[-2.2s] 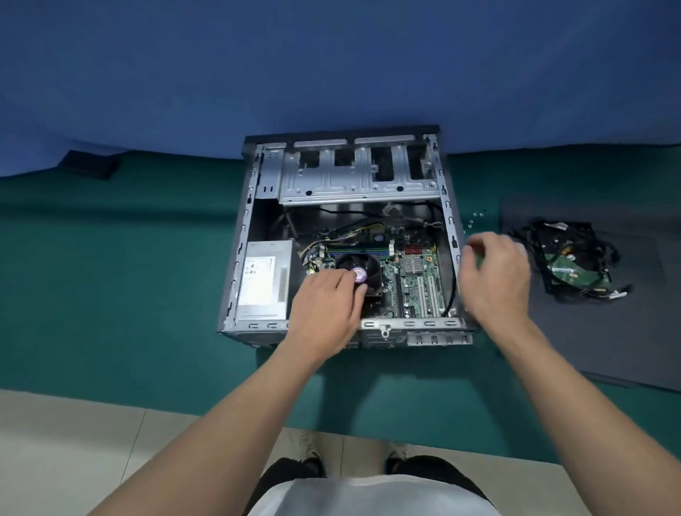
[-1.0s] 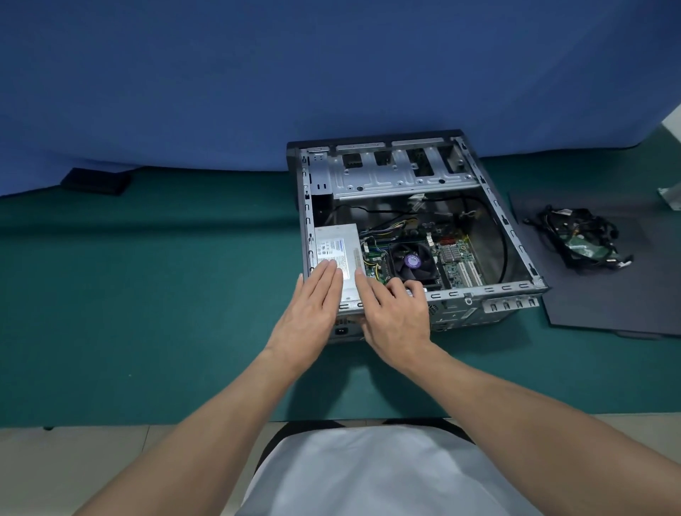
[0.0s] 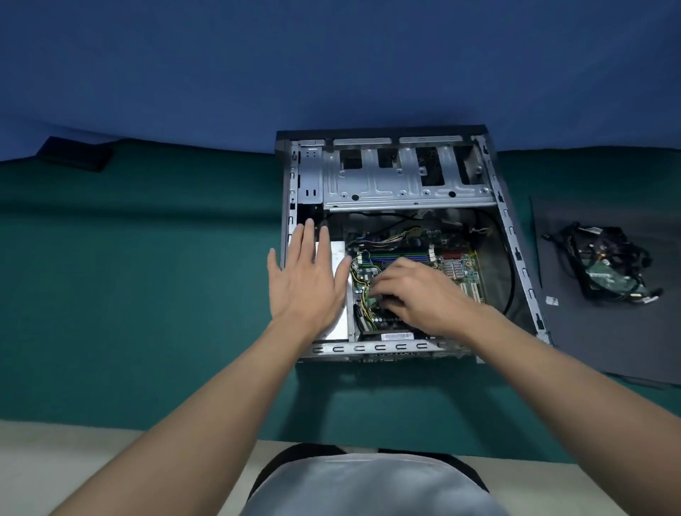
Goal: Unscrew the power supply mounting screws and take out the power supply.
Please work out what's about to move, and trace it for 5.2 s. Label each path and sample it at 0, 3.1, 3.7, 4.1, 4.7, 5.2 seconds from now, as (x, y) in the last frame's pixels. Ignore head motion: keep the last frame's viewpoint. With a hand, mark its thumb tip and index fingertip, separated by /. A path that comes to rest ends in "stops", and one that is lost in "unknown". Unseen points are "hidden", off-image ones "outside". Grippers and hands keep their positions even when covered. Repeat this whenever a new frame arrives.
left hand: (346, 255)/(322, 223) (343, 255)/(319, 238) (346, 254)/(321, 239) (344, 247)/(327, 255) stops
right hand: (376, 305)/(363, 288) (367, 306)/(367, 312) (397, 256)/(401, 258) (425, 230)/(428, 235) (420, 224)/(420, 234) (420, 235)/(416, 233)

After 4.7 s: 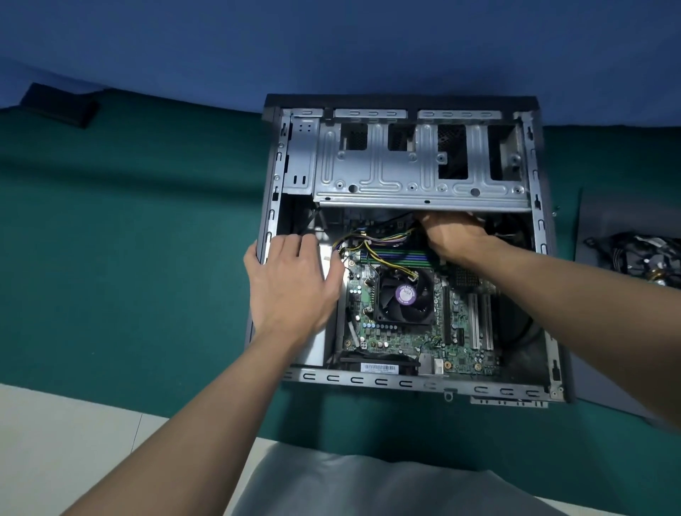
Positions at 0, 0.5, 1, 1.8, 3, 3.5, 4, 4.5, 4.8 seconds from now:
right hand: (434, 218)/(433, 230) (432, 231)/(429, 228) (432, 235)/(430, 226) (434, 235)/(428, 221) (434, 233)/(427, 225) (438, 235)/(430, 224) (435, 232)/(425, 218) (438, 235)/(429, 224) (438, 235)/(431, 224)

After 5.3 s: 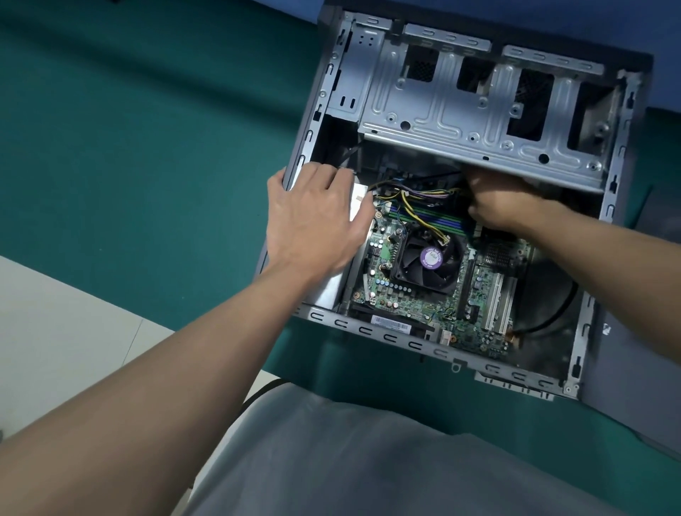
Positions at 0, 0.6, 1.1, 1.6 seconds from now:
right hand: (475, 202)/(469, 181) (476, 202)/(476, 195) (478, 192)/(470, 175) (466, 201)/(465, 190)

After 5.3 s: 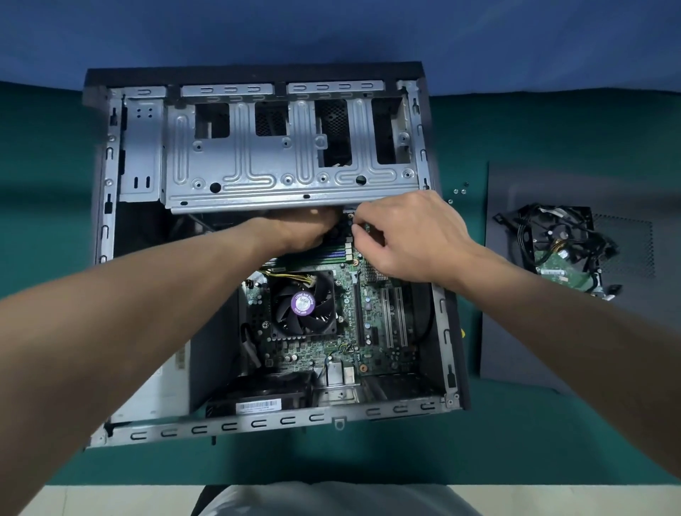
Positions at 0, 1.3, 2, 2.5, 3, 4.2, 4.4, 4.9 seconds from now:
gray metal power supply with cables: (170, 356) (170, 356) (136, 334) (137, 326) (145, 323) (198, 314) (201, 322) (239, 313)
left hand: (332, 220)/(312, 212) (197, 313)/(188, 267) (123, 396)/(144, 344) (134, 340)/(104, 298) (159, 328)/(101, 288) (164, 315)/(116, 293) (137, 299)/(109, 292) (114, 257)/(118, 235)
right hand: (357, 222)/(367, 232) (302, 255)/(306, 246) (139, 473)/(143, 349) (153, 403)/(83, 266) (166, 395)/(67, 271) (156, 292)/(241, 250) (161, 286)/(251, 247) (259, 262)/(306, 257)

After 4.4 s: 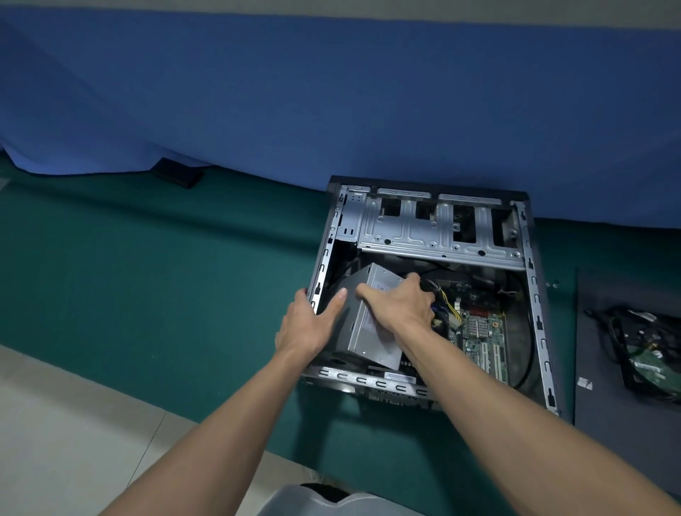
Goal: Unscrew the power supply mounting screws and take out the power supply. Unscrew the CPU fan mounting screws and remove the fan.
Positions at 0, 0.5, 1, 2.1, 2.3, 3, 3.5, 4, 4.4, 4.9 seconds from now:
gray metal power supply with cables: (367, 317) (417, 293) (528, 285) outside outside outside outside outside outside outside
hard drive with bundled black cables: (647, 353) (647, 353) (647, 353) (647, 353) (647, 353) (679, 356) (651, 348) (646, 351) stops
left hand: (346, 288)/(309, 290) (361, 256)/(345, 253) (434, 252)/(470, 298) outside outside outside outside outside (572, 369)/(553, 341) (457, 363)/(441, 354)
right hand: (356, 286)/(403, 281) (465, 254)/(470, 270) (675, 267)/(599, 290) outside outside outside outside outside (626, 402)/(614, 390) (548, 384)/(545, 377)

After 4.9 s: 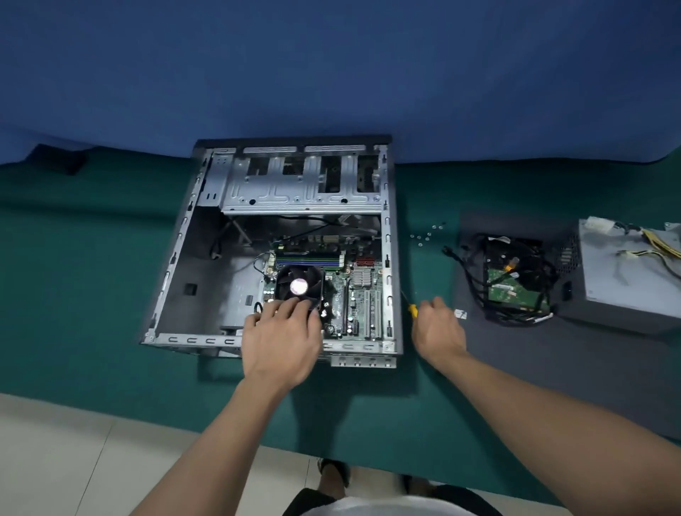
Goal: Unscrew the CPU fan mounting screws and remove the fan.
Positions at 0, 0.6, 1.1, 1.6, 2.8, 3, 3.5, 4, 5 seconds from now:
yellow-handled screwdriver: (412, 309) (415, 250) (343, 250) (336, 259) (328, 255) (328, 258) (318, 262) stops
left hand: (312, 311)/(309, 306) (318, 317)/(308, 315) (303, 303)/(294, 264) (318, 305)/(321, 253) (318, 304)/(321, 254) (318, 305)/(321, 255) (317, 305)/(321, 256) (317, 304)/(321, 257) (320, 263)/(307, 279)
right hand: (425, 320)/(425, 314) (418, 259)/(424, 253) (338, 234)/(352, 242) (336, 239)/(348, 251) (321, 232)/(339, 240) (325, 236)/(348, 246) (322, 248)/(331, 249) (330, 247)/(330, 249) (332, 250)/(338, 259)

